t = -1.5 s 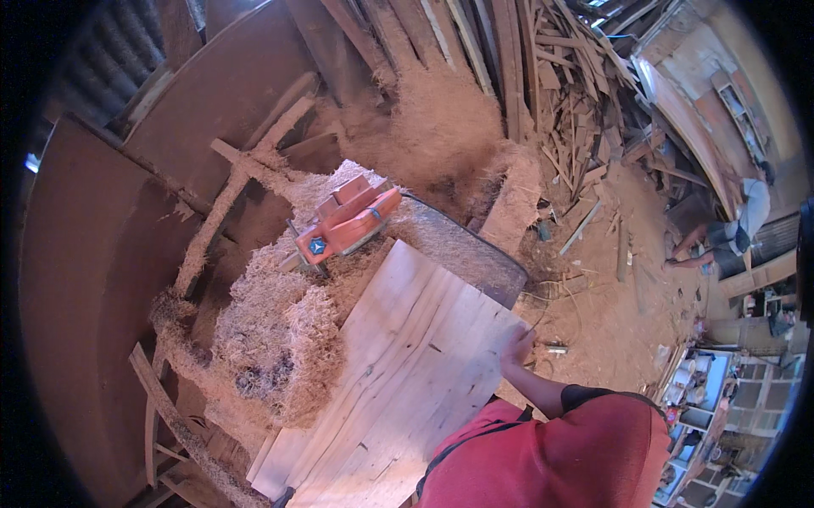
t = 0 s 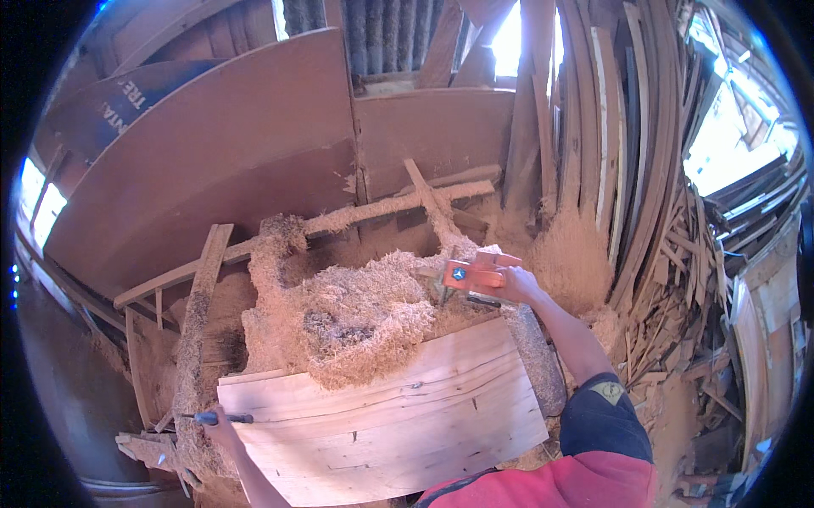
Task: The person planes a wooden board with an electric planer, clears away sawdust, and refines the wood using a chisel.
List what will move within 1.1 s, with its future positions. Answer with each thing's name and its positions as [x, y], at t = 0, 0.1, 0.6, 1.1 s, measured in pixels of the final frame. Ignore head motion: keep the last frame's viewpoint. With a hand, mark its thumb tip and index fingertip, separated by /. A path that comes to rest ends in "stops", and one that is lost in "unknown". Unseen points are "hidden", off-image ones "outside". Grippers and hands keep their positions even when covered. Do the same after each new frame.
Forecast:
orange electric planer: [481, 276] [491, 280] [607, 440] [603, 466]
left hand: [217, 411]/[207, 414] [237, 424]/[216, 426] [359, 498]/[338, 492] outside/[464, 500]
right hand: [495, 292]/[498, 278] [512, 294]/[514, 281] [628, 431]/[628, 432] [625, 475]/[619, 481]

